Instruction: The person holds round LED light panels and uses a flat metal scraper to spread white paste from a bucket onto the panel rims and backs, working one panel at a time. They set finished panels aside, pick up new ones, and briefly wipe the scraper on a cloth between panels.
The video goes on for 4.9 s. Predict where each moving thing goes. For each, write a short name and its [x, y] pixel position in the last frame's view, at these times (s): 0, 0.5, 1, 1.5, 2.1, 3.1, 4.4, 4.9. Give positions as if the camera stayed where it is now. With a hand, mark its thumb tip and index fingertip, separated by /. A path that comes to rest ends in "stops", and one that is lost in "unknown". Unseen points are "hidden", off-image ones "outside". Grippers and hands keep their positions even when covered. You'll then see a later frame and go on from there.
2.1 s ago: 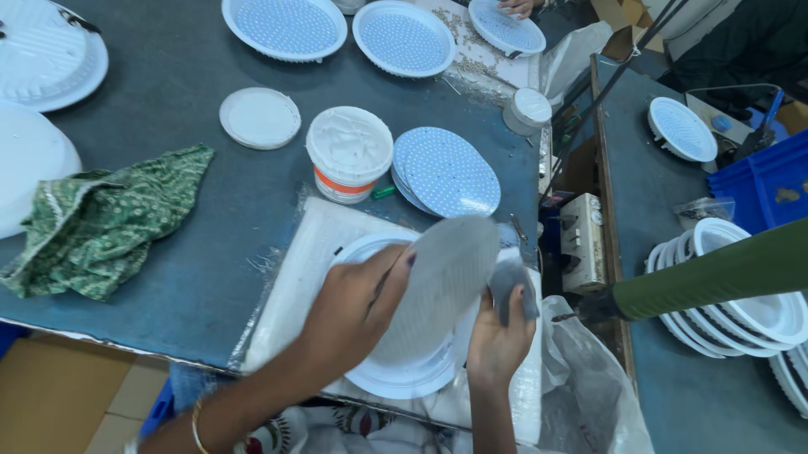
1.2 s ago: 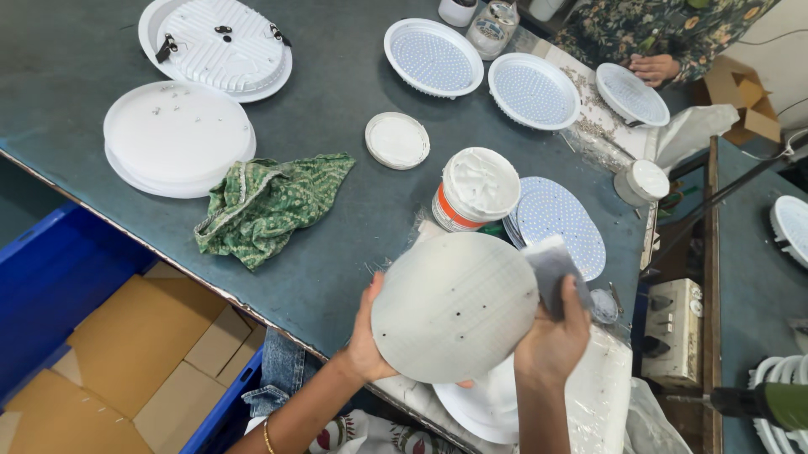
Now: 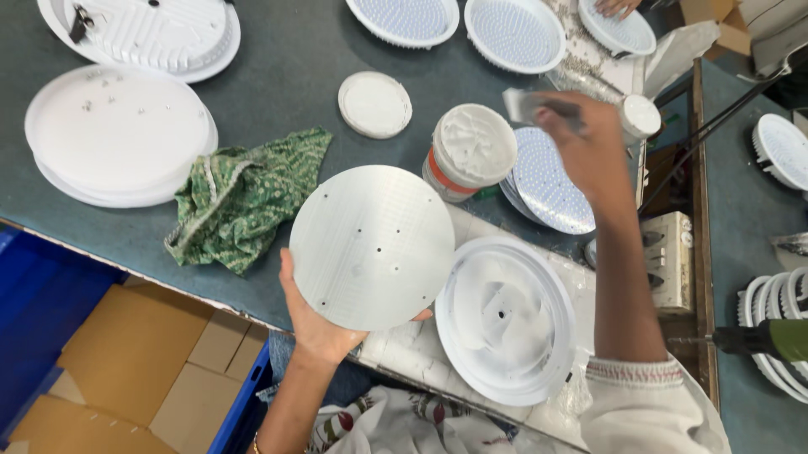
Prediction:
round aluminium-backed LED board: [372, 248] [348, 228] [363, 227] [377, 228] [447, 256] [483, 321] [543, 331] [527, 330]
flat metal scraper: [540, 110] [466, 149] [474, 154] [502, 125] [526, 197] [583, 313] [584, 410] [519, 391]
left hand: [281, 247]/[354, 222] [262, 237]/[326, 207] [277, 230]/[340, 202] [292, 224]/[358, 198] [374, 237]/[436, 219] [437, 330]/[474, 321] [522, 361]/[529, 309] [488, 299]/[528, 295]
right hand: [537, 116]/[532, 99] [472, 159]/[460, 156] [480, 163]/[462, 162] [509, 126]/[495, 117] [528, 205]/[513, 182] [574, 320]/[584, 291] [568, 389]/[589, 363] [523, 397]/[517, 376]

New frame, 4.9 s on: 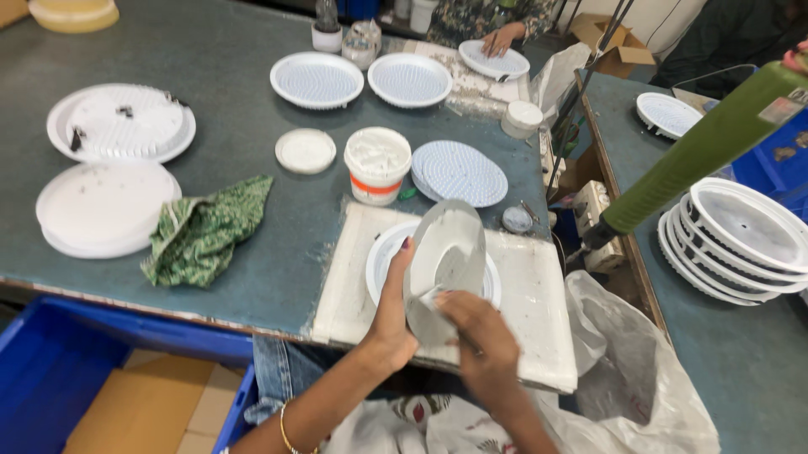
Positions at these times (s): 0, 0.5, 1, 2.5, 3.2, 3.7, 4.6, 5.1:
round aluminium-backed LED board: [446, 269] [434, 253] [440, 241] [435, 219] [440, 217] [442, 200] [434, 239] [431, 240]
flat metal scraper: [452, 318] [478, 268] [484, 273] [470, 253] [467, 272] [480, 263] [476, 229] [455, 286]
left hand: [402, 246]/[444, 245] [387, 219]/[430, 222] [396, 230]/[432, 232] [401, 241]/[431, 233] [418, 244]/[434, 215] [432, 252]/[443, 201] [400, 256]/[434, 248] [393, 260]/[425, 251]
right hand: [462, 327]/[442, 301] [484, 274]/[469, 246] [482, 280]/[478, 257] [460, 250]/[459, 230] [458, 268]/[457, 265] [470, 260]/[467, 256] [467, 229]/[463, 208] [450, 281]/[445, 258]

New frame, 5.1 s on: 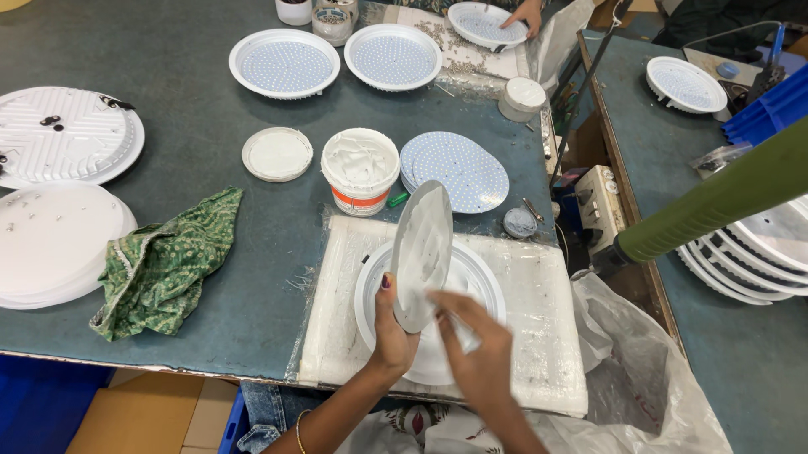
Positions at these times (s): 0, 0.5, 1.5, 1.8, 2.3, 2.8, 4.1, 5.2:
round aluminium-backed LED board: [423, 256] [414, 259] [401, 263] [394, 267] [407, 269] [406, 264] [358, 242] [419, 313]
flat metal scraper: [452, 322] [438, 331] [465, 244] [429, 269] [435, 238] [412, 347] [530, 295] [557, 299]
left hand: [381, 284]/[416, 266] [371, 285]/[407, 266] [346, 278]/[390, 253] [344, 278]/[388, 257] [364, 273]/[404, 259] [351, 257]/[400, 246] [297, 244]/[351, 223] [341, 310]/[322, 259]
right hand: [446, 315]/[440, 290] [431, 329]/[424, 303] [458, 245]/[452, 219] [428, 274]/[421, 247] [426, 242]/[422, 220] [412, 348]/[391, 322] [526, 300]/[525, 275] [563, 311]/[559, 303]

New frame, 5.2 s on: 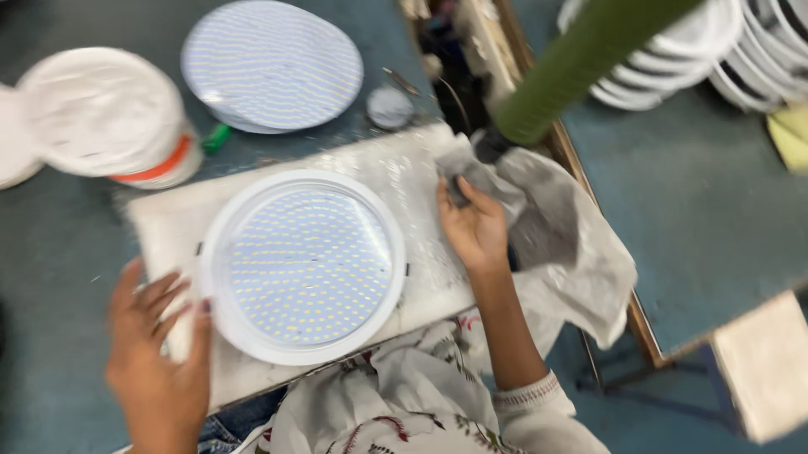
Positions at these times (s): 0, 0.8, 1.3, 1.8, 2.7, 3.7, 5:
round aluminium-backed LED board: [308, 265] [294, 272] [296, 271] [293, 273] [305, 264] [319, 255] outside
flat metal scraper: [460, 174] [535, 176] [526, 185] [535, 177] [532, 197] [544, 177] hidden
white round light housing: [303, 267] [289, 272] [291, 272] [286, 274] [297, 263] [313, 256] outside
left hand: [206, 311]/[139, 268] [235, 308]/[190, 286] [238, 306]/[194, 283] [234, 303]/[195, 285] [248, 291]/[230, 263] [247, 282]/[230, 254] outside
right hand: [469, 184]/[462, 178] [538, 184]/[539, 184] [523, 190]/[523, 186] [528, 182]/[539, 164] [526, 198]/[530, 187] [538, 181]/[546, 168] unknown

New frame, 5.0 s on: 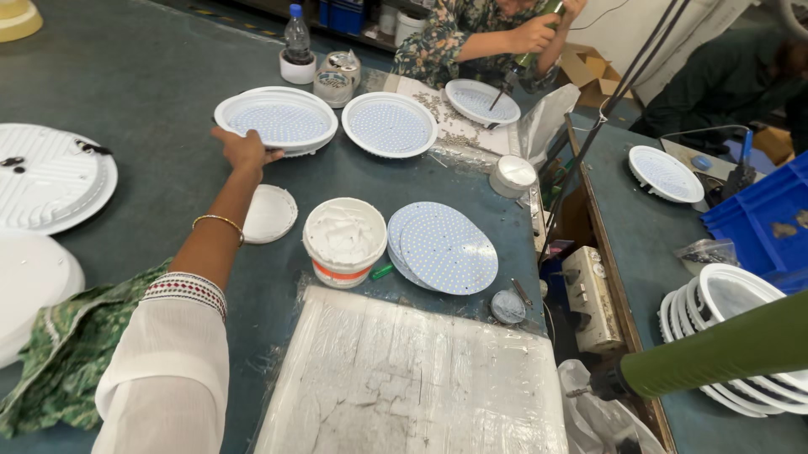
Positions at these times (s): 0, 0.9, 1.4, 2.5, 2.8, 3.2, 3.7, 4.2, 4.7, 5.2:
flat metal scraper: hidden outside [473, 335] [415, 286] [413, 287] [411, 286] [411, 285] [414, 286] stops
left hand: [252, 125]/[217, 114] [276, 100]/[258, 80] [298, 324]/[299, 331] [403, 369]/[453, 412] [433, 387]/[467, 434] [434, 402]/outside [369, 334]/[400, 369] outside/[439, 410] outside/[473, 452] outside

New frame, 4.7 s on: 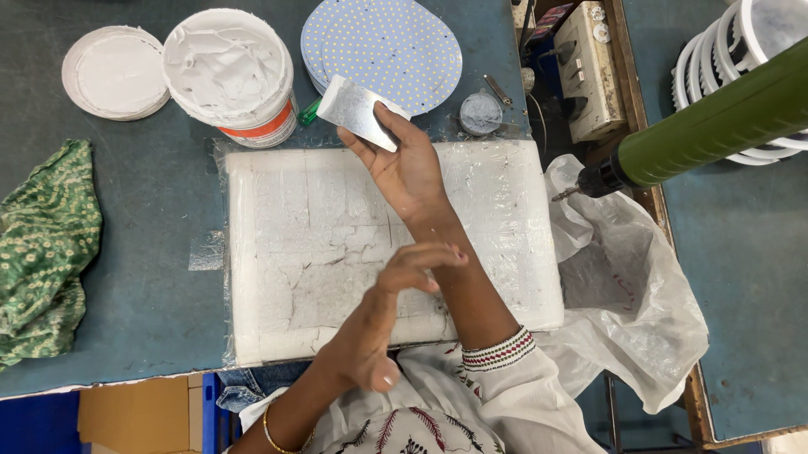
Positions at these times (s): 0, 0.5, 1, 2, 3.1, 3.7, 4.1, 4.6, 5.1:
flat metal scraper: [360, 113] [364, 112] [361, 114] [365, 113] [371, 111] [379, 105] [504, 203] outside hidden
left hand: [388, 385]/[441, 284] [400, 394]/[451, 288] [399, 390]/[449, 276] [410, 406]/[455, 273] [401, 396]/[447, 265] [299, 214]/[310, 214] [270, 223]/[292, 231] [244, 216]/[289, 219] [260, 217]/[285, 214]
right hand: [386, 106]/[366, 100] [388, 104]/[368, 98] [385, 105]/[367, 99] [390, 103]/[372, 96] [395, 104]/[382, 98] [405, 100]/[385, 91] [556, 203]/[530, 180] outside outside

